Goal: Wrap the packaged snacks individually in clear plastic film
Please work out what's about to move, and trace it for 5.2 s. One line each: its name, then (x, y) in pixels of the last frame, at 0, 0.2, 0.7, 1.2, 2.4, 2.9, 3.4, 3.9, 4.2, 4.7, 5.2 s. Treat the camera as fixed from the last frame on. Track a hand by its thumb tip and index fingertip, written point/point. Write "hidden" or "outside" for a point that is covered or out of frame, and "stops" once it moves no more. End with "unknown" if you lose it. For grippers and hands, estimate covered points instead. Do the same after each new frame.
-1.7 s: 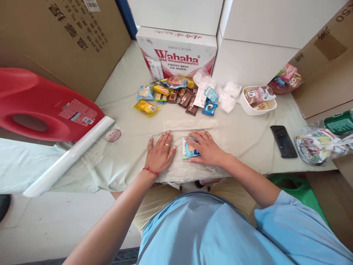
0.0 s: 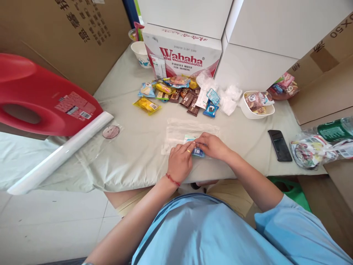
light blue snack packet: (195, 147) (197, 147) (195, 148) (193, 148) (189, 146) (192, 143) (194, 144) (193, 144) (207, 140) (214, 152) (271, 100)
clear plastic film sheet: (189, 140) (192, 140) (188, 143) (188, 147) (188, 145) (192, 143) (194, 144) (193, 144) (207, 140) (214, 152) (272, 100)
left hand: (189, 154)/(196, 146) (191, 153)/(198, 145) (190, 156)/(196, 148) (170, 143)/(164, 138) (198, 163)/(201, 156) (166, 164)/(170, 162) (168, 160)/(171, 157) (167, 160)/(170, 158) (176, 154)/(176, 151) (221, 154)/(212, 152) (170, 159)/(170, 156)
right hand: (198, 141)/(193, 140) (199, 130)/(201, 123) (197, 147)/(193, 146) (195, 158)/(186, 154) (190, 140)/(190, 140) (182, 151)/(186, 145) (181, 155)/(187, 147) (186, 157)/(188, 148) (212, 145)/(208, 142) (219, 154)/(216, 149) (276, 98)/(274, 96)

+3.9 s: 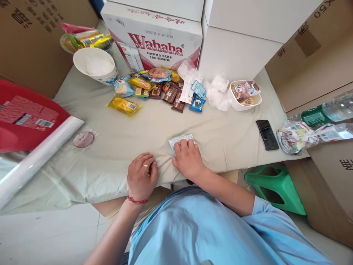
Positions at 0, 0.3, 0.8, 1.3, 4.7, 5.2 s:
light blue snack packet: (181, 143) (195, 137) (203, 150) (259, 89) hidden hidden
clear plastic film sheet: (181, 143) (195, 137) (203, 150) (259, 89) hidden hidden
left hand: (154, 163)/(157, 161) (160, 158)/(160, 154) (209, 151)/(201, 149) (157, 162)/(157, 158) unknown
right hand: (174, 157)/(176, 147) (200, 142)/(196, 140) (208, 152)/(204, 146) (263, 87)/(261, 85) (227, 110)/(225, 105) (220, 100)/(218, 100)

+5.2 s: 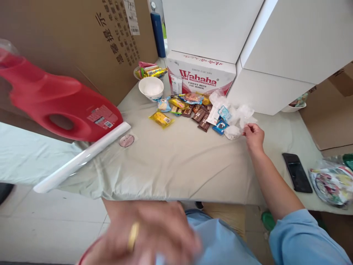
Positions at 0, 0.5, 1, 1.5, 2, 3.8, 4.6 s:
white patterned paper cup: (152, 89) (149, 90) (193, 144) (196, 164) (201, 156) (315, 92) (315, 92)
crumpled plastic film wad: (152, 90) (153, 89) (195, 142) (192, 165) (247, 95) (230, 105) (230, 105)
left hand: (157, 202)/(160, 210) (157, 97)/(152, 92) (184, 154)/(189, 155) (183, 174)/(191, 161) (194, 169)/(200, 168) unknown
right hand: (244, 126)/(242, 125) (252, 140)/(249, 136) (217, 151)/(209, 147) (196, 167)/(192, 163) (245, 98)/(256, 92) (287, 145)/(284, 147) (249, 185)/(247, 177)

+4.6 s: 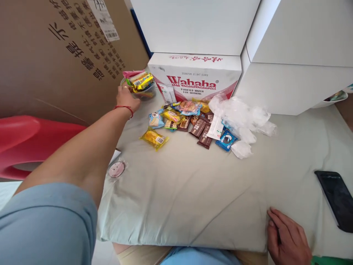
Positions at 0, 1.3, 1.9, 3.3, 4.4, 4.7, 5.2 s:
clear bowl of colorful snacks: (141, 84) (158, 123) stops
yellow snack packet: (155, 139) (162, 153) (190, 146) stops
clear plastic film sheet: hidden hidden hidden (220, 215) (213, 222) (207, 236) (200, 224)
left hand: (142, 100)/(133, 92) (159, 165)/(155, 156) (190, 202)/(193, 196) (195, 214)/(189, 212) (202, 219)/(196, 205) (196, 212)/(196, 221) (179, 209)/(186, 219)
right hand: (272, 222)/(269, 212) (276, 226)/(267, 215) (263, 170)/(259, 162) (230, 214)/(232, 209) (229, 220)/(228, 213) (228, 220)/(223, 209) (208, 255)/(210, 224)

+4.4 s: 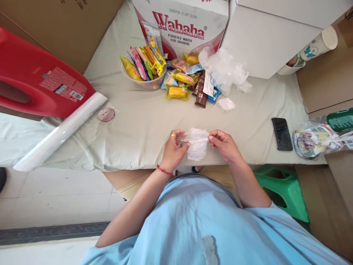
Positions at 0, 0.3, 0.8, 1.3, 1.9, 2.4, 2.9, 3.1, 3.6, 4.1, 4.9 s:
clear plastic film sheet: (197, 143) (192, 149) (187, 141) (198, 140) (193, 142) (189, 138) (188, 135) (192, 134) (192, 132) (196, 135) (200, 136)
left hand: (189, 143)/(184, 136) (184, 135)/(184, 144) (171, 127)/(176, 141) (181, 140)/(175, 140) (164, 123)/(159, 127) (166, 114)/(161, 118) (161, 112)/(158, 115) (162, 113)/(160, 114) (158, 107)/(152, 110) (165, 136)/(165, 138) (177, 130)/(180, 126)
right hand: (208, 136)/(208, 138) (208, 134)/(204, 136) (193, 150)/(194, 140) (218, 123)/(219, 126) (224, 124)/(225, 124) (200, 151)/(198, 139) (210, 138)/(204, 135) (186, 154)/(179, 147) (185, 167)/(178, 156) (182, 165)/(174, 152) (181, 169)/(173, 154)

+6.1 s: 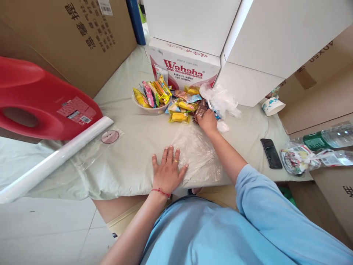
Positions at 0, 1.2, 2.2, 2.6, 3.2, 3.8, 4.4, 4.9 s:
clear plastic film sheet: (197, 153) (192, 157) (204, 150) (204, 157) (195, 160) (192, 161) stops
brown chocolate snack packet: (200, 113) (206, 143) (204, 176) (205, 179) (206, 156) (196, 154) stops
left hand: (186, 165)/(180, 150) (178, 161)/(176, 147) (185, 142)/(183, 132) (180, 156)/(186, 153) (179, 165)/(182, 158) (167, 168)/(177, 149) stops
right hand: (199, 115)/(206, 112) (210, 151)/(207, 137) (210, 183)/(196, 171) (213, 186)/(197, 175) (213, 163)/(199, 149) (199, 161)/(193, 148) stops

